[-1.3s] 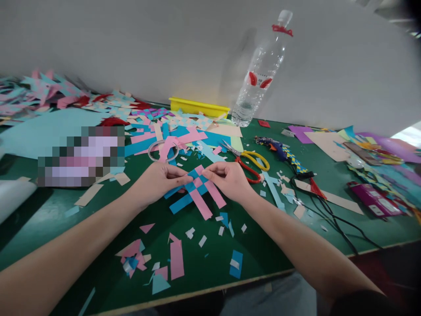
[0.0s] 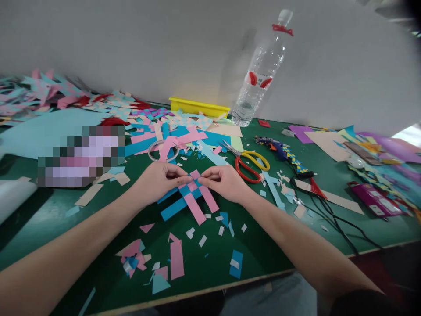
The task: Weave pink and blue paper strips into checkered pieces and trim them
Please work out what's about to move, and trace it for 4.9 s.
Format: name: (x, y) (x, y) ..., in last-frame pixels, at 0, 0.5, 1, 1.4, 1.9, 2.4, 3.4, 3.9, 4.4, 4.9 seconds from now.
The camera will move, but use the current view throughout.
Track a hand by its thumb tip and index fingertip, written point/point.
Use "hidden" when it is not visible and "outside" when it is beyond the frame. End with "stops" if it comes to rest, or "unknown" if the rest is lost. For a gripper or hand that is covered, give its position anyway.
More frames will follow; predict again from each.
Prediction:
pink and blue woven paper piece: (191, 190) (193, 181) (195, 179) (198, 177) (200, 178) (198, 181) stops
thin white tape roll: (163, 151) (163, 151) (163, 151) (163, 151) (164, 152) (166, 152) (179, 156) (182, 157) (187, 159) (188, 160)
left hand: (194, 178)/(190, 182) (190, 175)/(189, 171) (191, 180)/(187, 173) (185, 167)/(184, 164) (167, 162)/(171, 159) (166, 160)/(168, 159) (183, 168)/(188, 161) (187, 172)/(192, 166) (194, 178)/(197, 175) (196, 177)/(196, 177)
right hand: (198, 180)/(198, 182) (202, 179)/(202, 180) (202, 182)/(203, 178) (206, 170)/(208, 175) (213, 167)/(211, 160) (205, 180)/(198, 171) (201, 186)/(190, 159) (202, 179)/(196, 175) (203, 181)/(202, 182) (205, 179)/(200, 182)

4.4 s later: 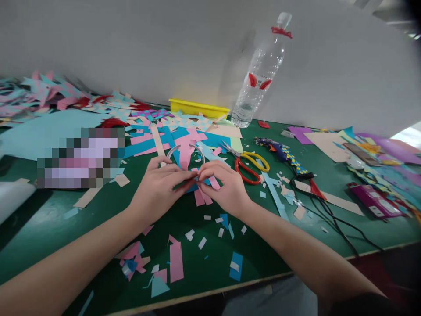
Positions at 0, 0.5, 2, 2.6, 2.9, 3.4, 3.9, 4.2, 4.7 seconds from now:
pink and blue woven paper piece: (199, 188) (199, 188) (199, 188) (199, 188) (201, 180) (200, 181) (199, 174) stops
thin white tape roll: (186, 161) (187, 161) (162, 139) (157, 150) stops
left hand: (194, 180)/(197, 176) (195, 179)/(196, 179) (166, 153)/(167, 150) (186, 185)/(186, 180) (198, 206)/(195, 199) (195, 195)/(197, 195) (194, 188)/(194, 188) (196, 197)/(197, 192) (199, 204)/(202, 194)
right hand: (202, 183)/(201, 184) (205, 181)/(199, 183) (228, 155)/(235, 150) (214, 173)/(209, 149) (204, 200)/(200, 157) (211, 194)/(191, 167) (210, 176)/(198, 158) (208, 179)/(196, 161) (206, 183)/(196, 161)

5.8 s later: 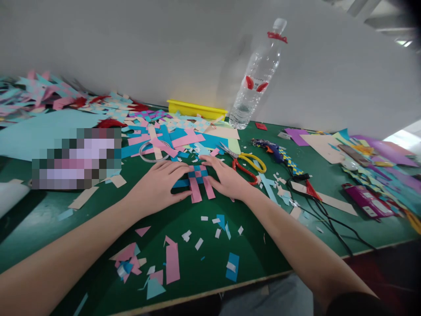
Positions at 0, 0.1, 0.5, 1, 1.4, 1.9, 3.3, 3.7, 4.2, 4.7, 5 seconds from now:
pink and blue woven paper piece: (197, 178) (197, 178) (199, 180) (196, 179) (196, 179) (194, 183) stops
left hand: (191, 191)/(195, 171) (192, 192)/(194, 172) (187, 193)/(196, 186) (185, 183)/(193, 176) (184, 182)/(187, 177) (188, 189)/(192, 189) (187, 188)/(203, 183) (184, 189)/(201, 183) (185, 189)/(195, 183) stops
right hand: (210, 177)/(199, 157) (209, 178)/(198, 158) (210, 178)/(199, 158) (211, 175)/(197, 158) (209, 174)/(200, 156) (202, 187)/(192, 163) (207, 179)/(198, 160) (210, 169)/(204, 152) (203, 179)/(200, 170) (199, 182)/(195, 173) (199, 182)/(195, 173)

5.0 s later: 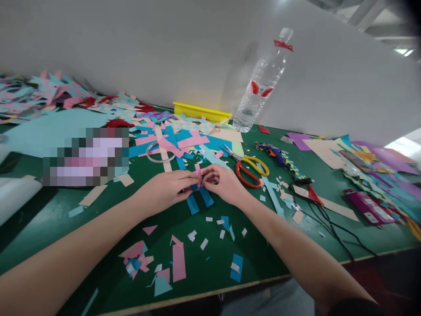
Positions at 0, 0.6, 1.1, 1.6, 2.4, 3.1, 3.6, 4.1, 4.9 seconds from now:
right hand: (205, 184)/(202, 175) (204, 183)/(203, 177) (210, 181)/(205, 183) (208, 185)/(203, 187) (212, 183)/(204, 185) (212, 185)/(206, 187) (209, 181)/(207, 187) (209, 181)/(207, 188) (215, 172)/(211, 175)

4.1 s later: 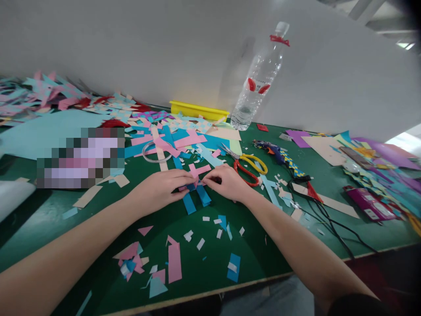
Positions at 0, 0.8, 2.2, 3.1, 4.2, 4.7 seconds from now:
left hand: (187, 189)/(198, 183) (189, 189)/(198, 183) (196, 200)/(200, 180) (194, 188)/(201, 171) (202, 203)/(204, 165) (203, 203)/(203, 162)
right hand: (205, 180)/(204, 187) (211, 171)/(208, 174) (202, 188)/(201, 178) (198, 185)/(210, 187) (198, 192)/(199, 195) (197, 191)/(200, 195)

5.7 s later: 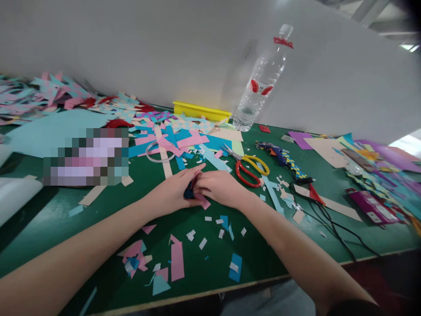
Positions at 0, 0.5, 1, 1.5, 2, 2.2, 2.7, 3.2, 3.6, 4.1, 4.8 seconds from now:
right hand: (200, 190)/(200, 196) (200, 191)/(201, 197) (201, 197)/(206, 199) (199, 194)/(201, 195) (198, 193)/(200, 194) (198, 192)/(201, 194) (199, 194)/(201, 195) (199, 195)/(200, 194) (199, 193)/(200, 192) (200, 191)/(200, 191) (199, 189)/(199, 185)

